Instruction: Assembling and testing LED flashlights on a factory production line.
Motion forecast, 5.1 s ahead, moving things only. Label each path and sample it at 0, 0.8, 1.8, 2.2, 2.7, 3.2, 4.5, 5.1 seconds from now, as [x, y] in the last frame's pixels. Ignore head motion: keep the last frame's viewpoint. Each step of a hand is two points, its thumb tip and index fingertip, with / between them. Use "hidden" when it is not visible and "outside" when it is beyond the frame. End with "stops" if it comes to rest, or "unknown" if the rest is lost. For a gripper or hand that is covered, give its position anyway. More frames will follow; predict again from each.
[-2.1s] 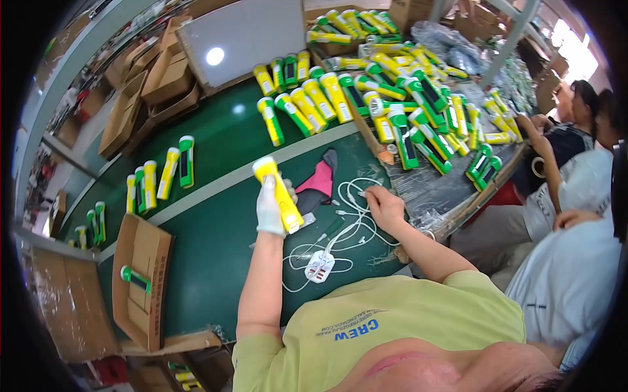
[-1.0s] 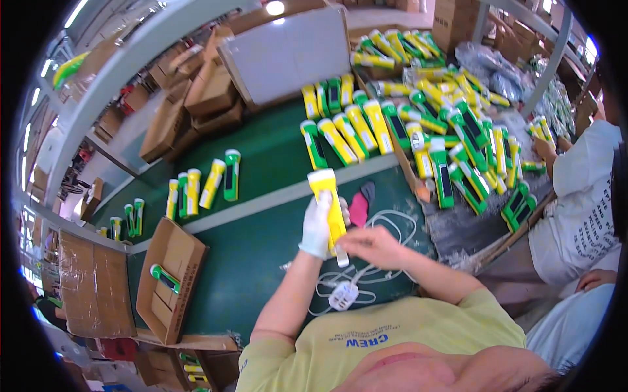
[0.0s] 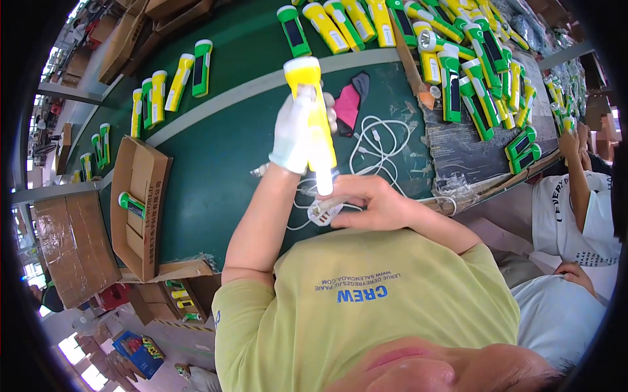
green and yellow flashlight: [312, 114] [342, 147] [307, 122] [313, 125] [327, 151] [325, 160] [342, 86] [336, 100]
white charging cable: [383, 145] [391, 181] [378, 137] [377, 152] [382, 172] [385, 131] [401, 157] [398, 155]
left hand: [308, 87]/[321, 87] [363, 172]/[351, 141] [309, 96]/[318, 91] [310, 96]/[323, 91] [304, 114]/[339, 112] [332, 147]/[331, 129] [122, 111]/[160, 71] [137, 97]/[181, 60]
right hand: [335, 214]/[322, 200] [343, 134]/[350, 120] [330, 180]/[323, 177] [346, 226]/[338, 224] [362, 130]/[352, 126] [359, 148]/[357, 143] [411, 52]/[390, 73] [392, 65]/[378, 87]

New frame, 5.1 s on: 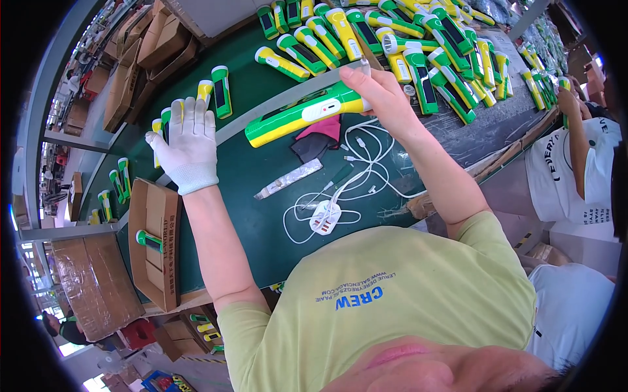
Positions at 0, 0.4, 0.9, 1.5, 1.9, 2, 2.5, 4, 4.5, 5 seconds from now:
green and yellow flashlight: [309, 111] [309, 124] [293, 144] [289, 136] [310, 136] [304, 148] [305, 155] [448, 20] stops
green and yellow flashlight: [222, 92] [222, 92] [222, 92] [222, 92] [222, 92] [222, 92] [222, 92] [222, 92] [243, 78] [298, 131]
white charging cable: [373, 147] [367, 149] [365, 173] [365, 148] [363, 137] [359, 176] [354, 174] [406, 148] [397, 152] [368, 159]
left hand: [146, 133]/[179, 100] [303, 133]/[288, 105] [280, 123]/[300, 124] [280, 117]/[297, 111] [278, 124]/[314, 115] [277, 126]/[313, 118] [297, 143]/[311, 135] [273, 107]/[268, 100] [236, 84]/[234, 81] [271, 152]/[271, 115]
right hand: [346, 69]/[344, 93] [329, 91]/[340, 107] [336, 138]/[331, 129] [340, 209]/[332, 211] [332, 162]/[323, 165] [334, 147]/[327, 150] [336, 135]/[329, 132] [445, 41]/[465, 39] [438, 93]/[452, 100] [343, 104]/[328, 95]

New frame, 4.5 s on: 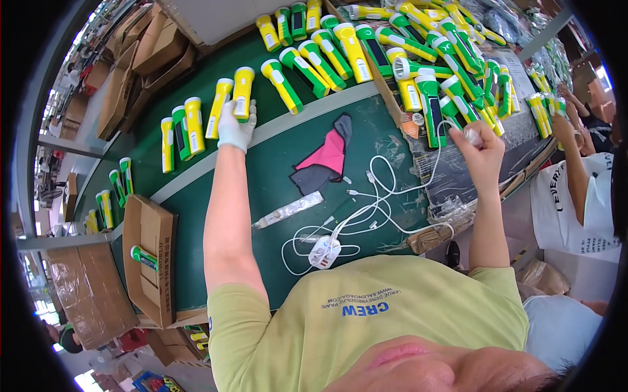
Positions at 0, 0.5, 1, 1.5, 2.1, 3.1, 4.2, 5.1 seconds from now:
green and yellow flashlight: [242, 94] [306, 170] [328, 161] [289, 174] [299, 165] [300, 173] [319, 204] [295, 193]
white charging cable: [402, 190] [375, 207] [376, 205] [375, 202] [373, 182] [370, 190] [362, 226] [375, 183]
left hand: [235, 101]/[232, 96] [271, 192]/[272, 156] [306, 183]/[294, 150] [274, 152]/[296, 151] [296, 156]/[302, 146] [284, 150]/[307, 150] [291, 174]/[332, 171] [276, 196]/[283, 167]
right hand: [452, 130]/[465, 139] [354, 149]/[336, 132] [351, 146]/[354, 143] [375, 179]/[368, 172] [333, 228]/[328, 228] [334, 261]/[327, 260] [344, 182]/[338, 177] [333, 232]/[334, 190]

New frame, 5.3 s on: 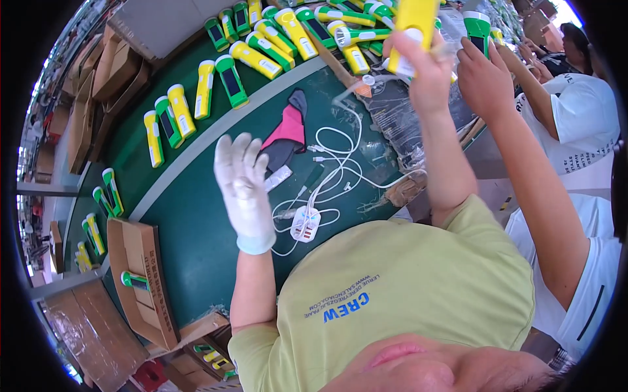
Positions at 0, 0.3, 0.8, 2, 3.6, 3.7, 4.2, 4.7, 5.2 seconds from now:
green and yellow flashlight: [412, 29] outside [313, 61] [407, 91] stops
green and yellow flashlight: [204, 89] [204, 89] [204, 89] [201, 92] [257, 148] [243, 153] [258, 151] [261, 149] [291, 150]
white charging cable: [348, 152] [350, 152] [345, 126] [343, 144] [338, 158] [340, 150] [339, 130] [336, 141] [349, 173]
left hand: [240, 176]/[230, 137] [246, 136]/[236, 124] [201, 115]/[198, 113] [175, 119]/[190, 111] [253, 132]/[261, 124] [228, 132]/[252, 131] [242, 135]/[257, 129] [263, 139]/[266, 133] [318, 162]/[299, 140]
right hand: [355, 80]/[354, 66] [370, 23]/[386, 20] [357, 62]/[360, 49] [358, 69]/[367, 65] [309, 121]/[301, 88] [322, 117]/[313, 102] [287, 159]/[277, 155] [316, 210]/[319, 198] [286, 140]/[298, 124]

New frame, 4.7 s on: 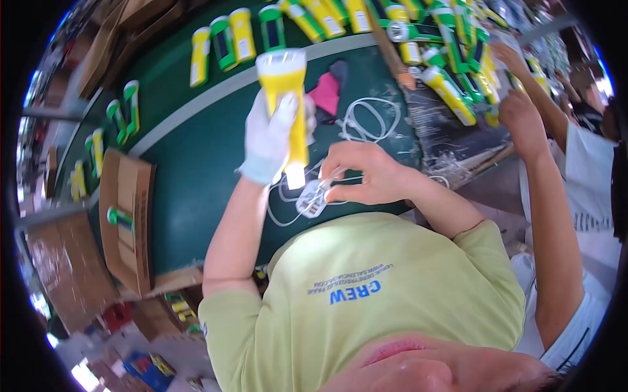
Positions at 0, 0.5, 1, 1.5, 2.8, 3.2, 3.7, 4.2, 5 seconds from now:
green and yellow flashlight: [289, 110] [323, 119] [267, 86] [276, 90] [304, 128] [281, 147] [326, 73] [296, 90] [412, 3]
white charging cable: [371, 122] [378, 160] [364, 159] [364, 116] [353, 164] [370, 134] [378, 134] [368, 134] [374, 138]
left hand: [295, 100]/[299, 95] [345, 139]/[330, 111] [246, 56]/[273, 62] [260, 58]/[281, 65] [309, 121]/[305, 98] [266, 113]/[298, 128] [90, 104]/[112, 78] [263, 56]/[301, 56] [231, 72]/[229, 68]
right hand: [331, 189]/[337, 177] [321, 107]/[337, 94] [347, 133]/[347, 111] [341, 143]/[340, 141] [341, 123]/[338, 120] [381, 107]/[398, 94] [383, 38]/[373, 48] [363, 87]/[353, 83] [412, 3]/[432, 12]

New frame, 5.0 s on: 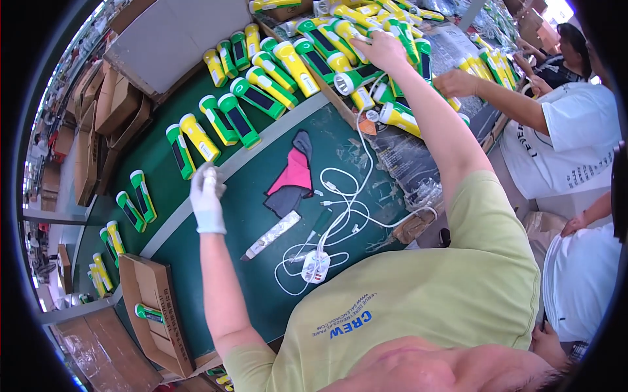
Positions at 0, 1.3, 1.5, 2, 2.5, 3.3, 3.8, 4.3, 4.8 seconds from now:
green and yellow flashlight: [181, 151] [302, 147] [306, 161] [260, 190] [273, 176] [288, 197] [283, 203] [288, 204] [291, 190]
white charging cable: [358, 188] [349, 202] [346, 210] [343, 202] [338, 232] [344, 223] [338, 231] [340, 239] [341, 185]
left hand: [211, 169]/[209, 163] [174, 215]/[173, 200] [304, 202]/[283, 172] [240, 180]/[260, 176] [265, 179]/[272, 172] [253, 185]/[293, 170] [264, 206]/[284, 186] [298, 210]/[279, 187] [247, 199]/[282, 174]
right hand: [352, 44]/[374, 44] [349, 114]/[338, 104] [309, 175]/[313, 157] [330, 175]/[322, 172] [308, 222]/[300, 224] [313, 187]/[303, 184] [312, 197]/[301, 194] [319, 199]/[309, 196] [331, 224]/[323, 209]

